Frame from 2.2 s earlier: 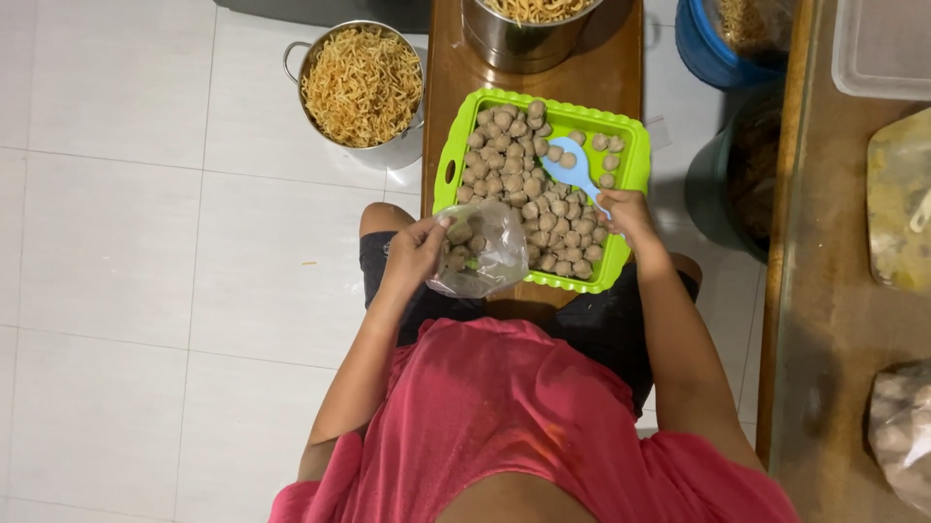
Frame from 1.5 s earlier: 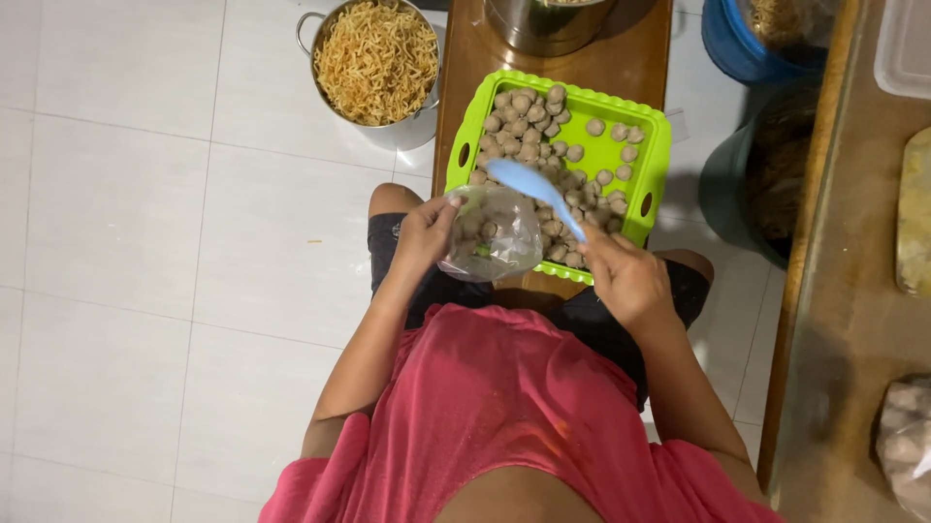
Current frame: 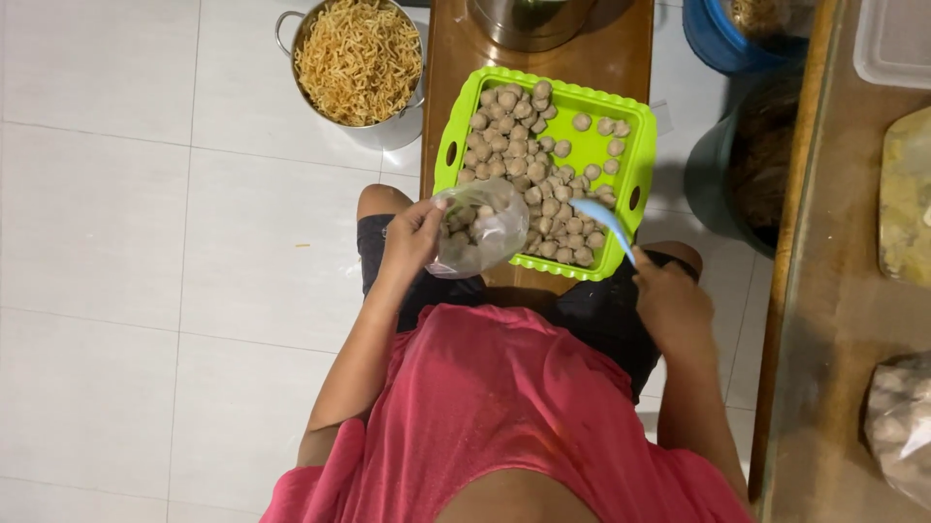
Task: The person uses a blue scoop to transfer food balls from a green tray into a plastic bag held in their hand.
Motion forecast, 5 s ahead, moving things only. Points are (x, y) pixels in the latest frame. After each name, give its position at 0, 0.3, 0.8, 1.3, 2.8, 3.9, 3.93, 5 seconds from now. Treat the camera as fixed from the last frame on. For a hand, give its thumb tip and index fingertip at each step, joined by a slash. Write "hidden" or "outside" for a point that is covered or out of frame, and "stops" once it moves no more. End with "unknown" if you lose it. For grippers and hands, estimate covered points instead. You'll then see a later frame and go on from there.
blue plastic scoop: (601, 215) (579, 201) (607, 191) (599, 172) (594, 165) (536, 217) (540, 213) (588, 164)
right hand: (636, 277)/(631, 249) (599, 254)/(598, 232) (630, 248)/(639, 252) (622, 240)/(621, 232) (617, 205)/(618, 194) (585, 275)/(580, 264) (591, 272)/(589, 263) (616, 203)/(617, 194)

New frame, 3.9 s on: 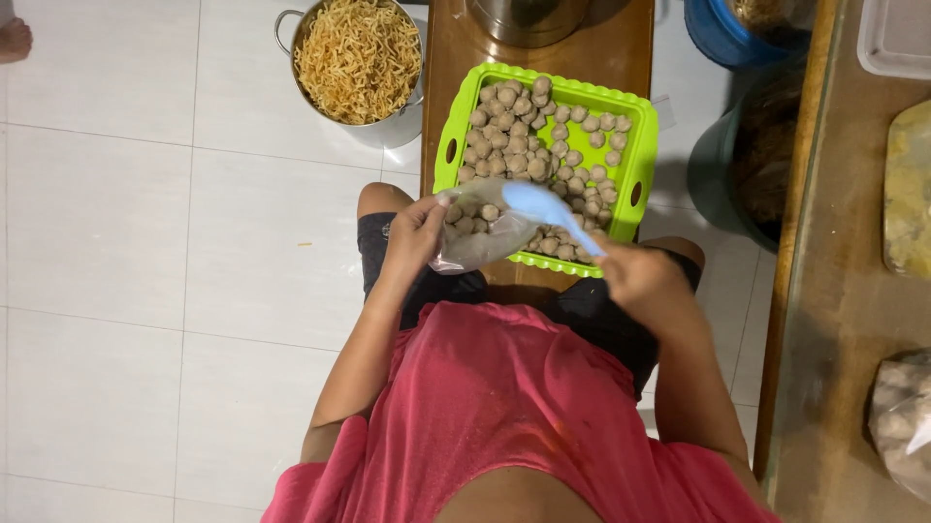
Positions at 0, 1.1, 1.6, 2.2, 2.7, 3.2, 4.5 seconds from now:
blue plastic scoop: (544, 208) (592, 158) (542, 180) (512, 224) (606, 126) (570, 108) (578, 145)
brown food ball: hidden (577, 142) (513, 184) hidden hidden hidden hidden
right hand: (596, 266)/(593, 257) (620, 197)/(622, 188) (599, 244)/(595, 220) (571, 279)/(562, 265) (637, 200)/(635, 174) (601, 167)/(595, 142) (609, 172)/(603, 163)

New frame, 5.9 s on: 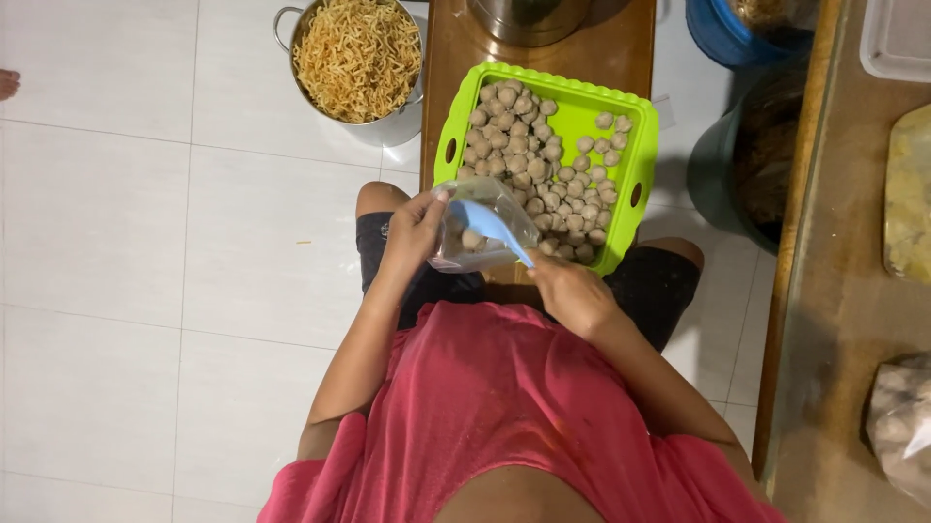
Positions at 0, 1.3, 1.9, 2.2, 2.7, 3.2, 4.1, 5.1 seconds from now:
blue plastic scoop: (490, 227) (581, 149) (556, 159) (624, 140) (618, 150) (572, 146) (549, 182) (592, 164)
scoopful of brown food balls: hidden hidden hidden hidden hidden (557, 138) (521, 171) hidden
right hand: (537, 275)/(530, 253) (608, 186)/(606, 179) (598, 234)/(590, 208) (639, 201)/(643, 173) (631, 200)/(635, 182) (593, 181)/(591, 168) (599, 225)/(589, 205) (630, 231)/(631, 228)

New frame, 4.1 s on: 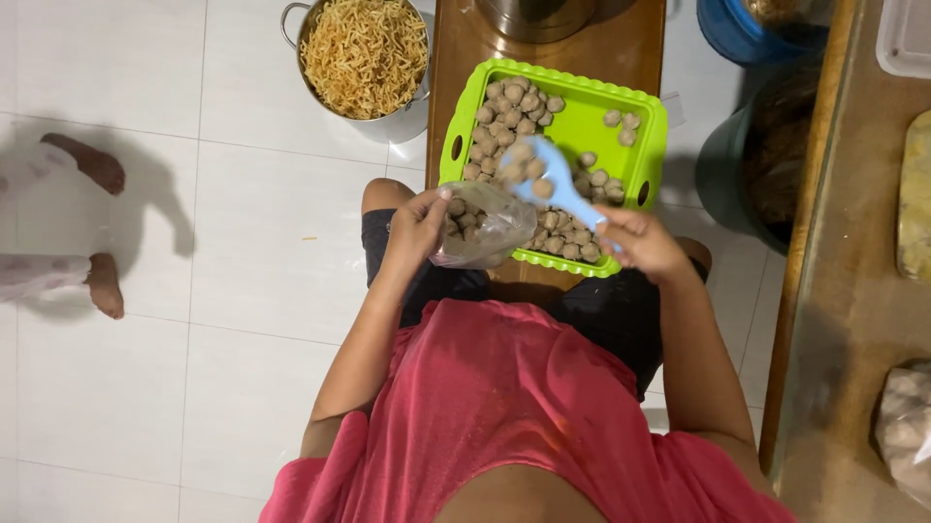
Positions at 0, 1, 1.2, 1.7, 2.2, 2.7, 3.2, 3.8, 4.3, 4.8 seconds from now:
blue plastic scoop: (553, 180) (597, 162) (619, 153) (577, 144) (571, 143) (589, 152) (620, 233) (590, 149) (630, 127) (599, 149)
right hand: (603, 224)/(594, 204) (635, 230)/(636, 227) (637, 199)/(636, 192) (603, 180)/(602, 168) (617, 196)/(617, 179) (621, 223)/(628, 203) (644, 279)/(641, 259) (614, 220)/(616, 182) (648, 187)/(651, 165) (612, 184)/(607, 175)

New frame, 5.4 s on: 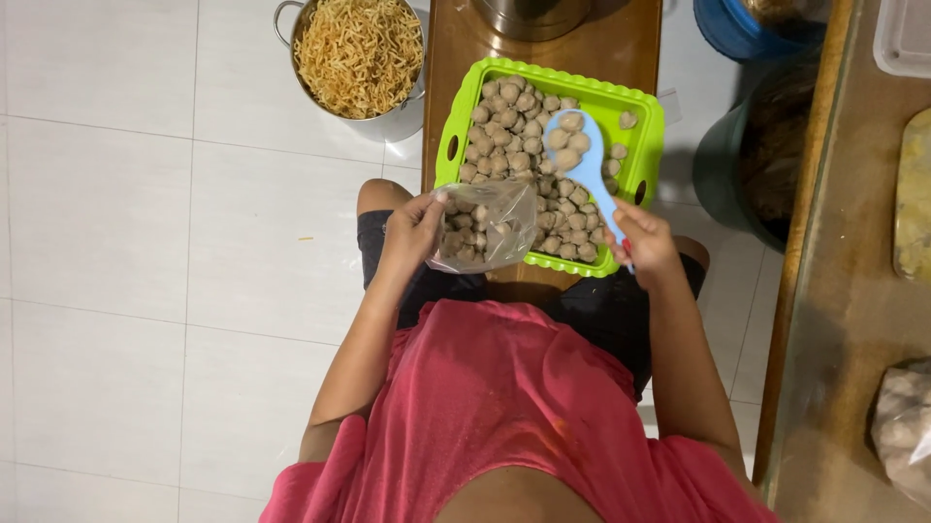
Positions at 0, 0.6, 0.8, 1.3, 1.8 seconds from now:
blue plastic scoop: (580, 155) (541, 171) (619, 147) (603, 157) (608, 167)
right hand: (618, 214)/(611, 199) (588, 254)/(580, 226) (640, 205)/(640, 190) (626, 199)/(627, 189) (635, 210)/(632, 201)

